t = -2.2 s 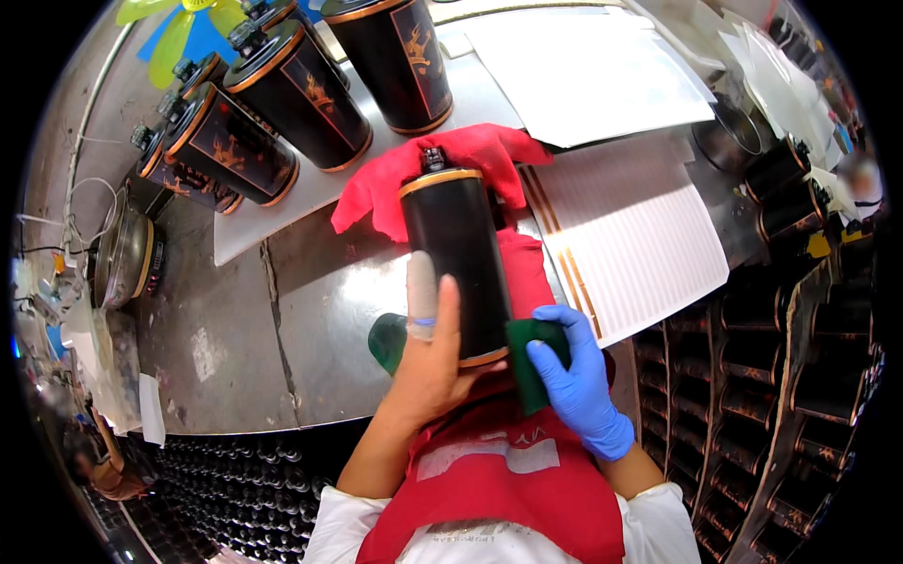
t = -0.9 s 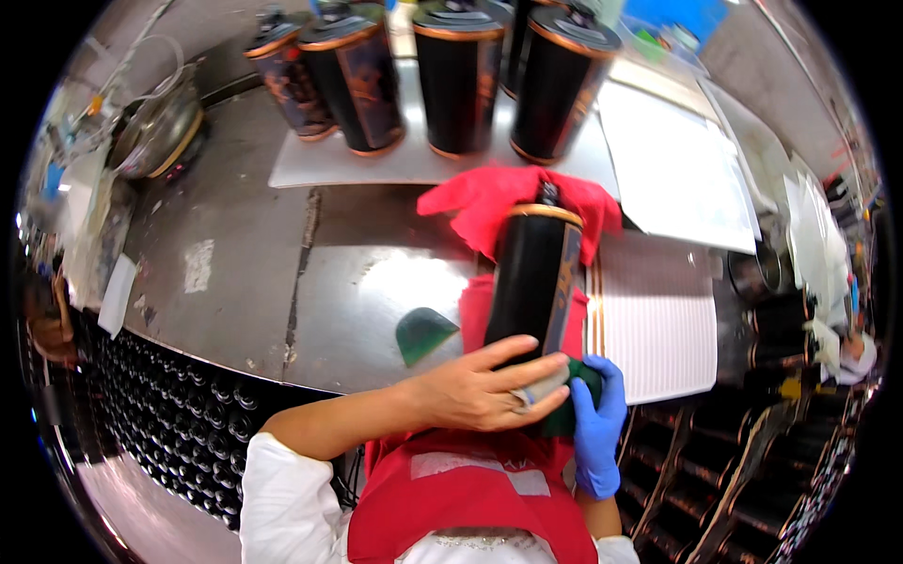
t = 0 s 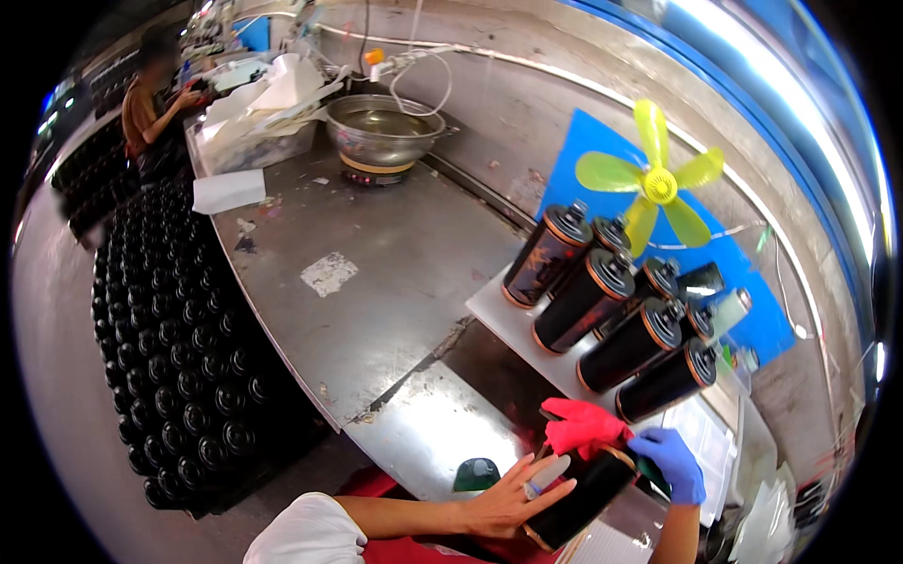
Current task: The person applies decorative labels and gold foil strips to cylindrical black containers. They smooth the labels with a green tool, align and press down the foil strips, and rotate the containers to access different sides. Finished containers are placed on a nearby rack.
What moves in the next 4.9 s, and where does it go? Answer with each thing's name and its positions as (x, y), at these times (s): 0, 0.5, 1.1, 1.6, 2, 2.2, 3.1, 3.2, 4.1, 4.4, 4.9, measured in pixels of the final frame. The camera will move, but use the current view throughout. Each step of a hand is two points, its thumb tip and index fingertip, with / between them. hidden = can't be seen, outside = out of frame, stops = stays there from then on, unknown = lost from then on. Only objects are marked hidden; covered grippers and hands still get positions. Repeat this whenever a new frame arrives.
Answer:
black bottle with gold bands: (583, 496) (549, 305) (529, 287) stops
black bottle without gold bands: hidden hidden hidden (265, 422) outside (578, 524) (577, 486) (574, 487) (576, 495) stops
green rectangular squeegee: (652, 475) (625, 322) (616, 310) (640, 531) outside outside (642, 514) (639, 515) (651, 499) (657, 513) (670, 487)
left hand: (532, 518)/(572, 480) (431, 421)/(418, 389) (286, 398)/(277, 385) (268, 412)/(259, 413) outside (623, 503)/(621, 497) (552, 524)/(550, 464) (544, 522)/(548, 463) (670, 450)/(650, 452) (661, 450)/(657, 450) (659, 450)/(657, 451)
right hand: (634, 443)/(633, 449) (610, 257)/(624, 269) (606, 249)/(611, 237) (653, 484)/(651, 476) outside/(560, 528) outside/(592, 517) (649, 485)/(658, 475) (644, 486)/(655, 477) (667, 472)/(673, 471) (667, 478)/(675, 472) (686, 455)/(682, 454)

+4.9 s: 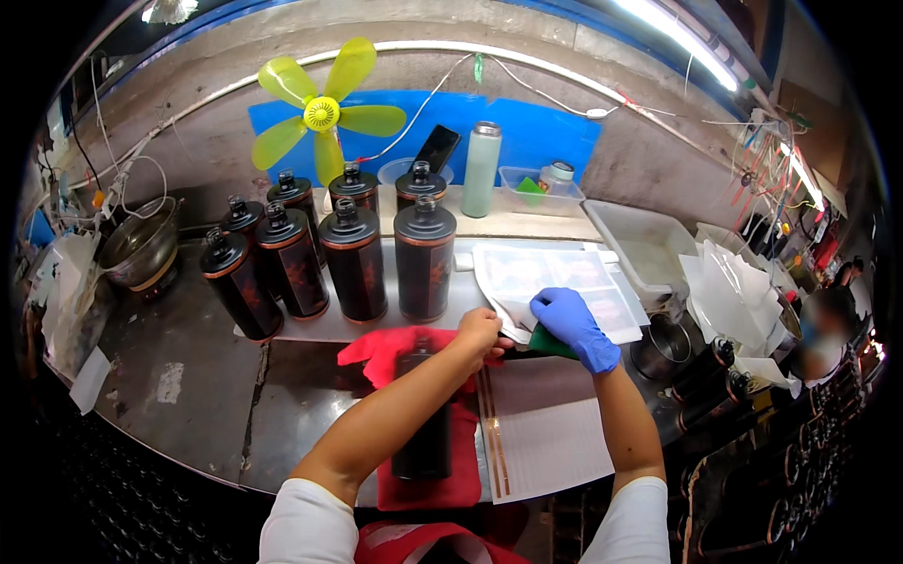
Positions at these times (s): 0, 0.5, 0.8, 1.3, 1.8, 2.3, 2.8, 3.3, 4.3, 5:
green rectangular squeegee: (550, 341) (639, 313) (654, 336) (721, 294) (611, 432) (636, 346) (627, 324) (591, 350) (471, 419) (469, 427)
white translucent cover sheet: (553, 289) (585, 272) (612, 292) (693, 251) (725, 293) stops
decorative printed label: hidden (592, 310) (592, 310) (592, 310) (592, 310) (592, 310) (592, 291) (444, 394) (424, 417) (424, 418)
left hand: (503, 319)/(504, 320) (510, 320)/(501, 332) (502, 323)/(496, 332) (506, 324)/(499, 333) (487, 352)/(481, 338) (399, 454)/(364, 402) (428, 439)/(407, 389) (379, 432)/(383, 393) (395, 375)/(393, 375) (426, 449)/(398, 384)
right hand: (536, 304)/(537, 305) (642, 274)/(640, 276) (644, 298)/(654, 300) (732, 261)/(728, 262) (596, 393)/(596, 390) (621, 318)/(634, 318) (632, 283)/(638, 279) (522, 401)/(517, 367) (453, 376)/(455, 373) (425, 460)/(459, 401)

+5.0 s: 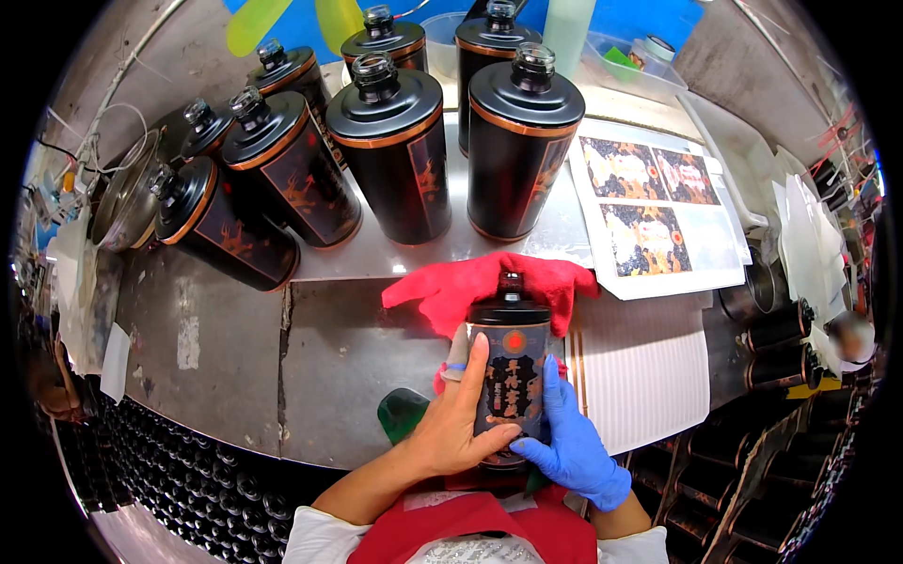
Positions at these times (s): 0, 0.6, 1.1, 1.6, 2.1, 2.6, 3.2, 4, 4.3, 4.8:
green rectangular squeegee: (565, 394) (560, 400) (572, 405) (565, 461) (573, 463) (573, 467) (564, 462) (549, 453) (553, 447) (621, 392)
decorative printed label: (508, 384) (501, 394) (504, 382) (494, 369) (499, 372) (521, 374) (524, 379) (521, 380) (520, 383) (509, 382)
left hand: (511, 427)/(472, 337) (461, 324)/(481, 331) (457, 323)/(474, 312) (502, 407)/(463, 333) (469, 412)/(451, 331) (487, 398)/(480, 322) (492, 351)/(475, 305) (483, 312)/(481, 321) (476, 309)/(474, 328) (442, 361)/(434, 340)
right hand: (510, 446)/(553, 356) (534, 345)/(535, 319) (551, 349)/(535, 327) (523, 428)/(522, 367) (534, 434)/(538, 368) (544, 431)/(561, 358) (534, 430)/(573, 341) (542, 403)/(571, 312) (546, 405)/(571, 308) (608, 403)/(612, 371)

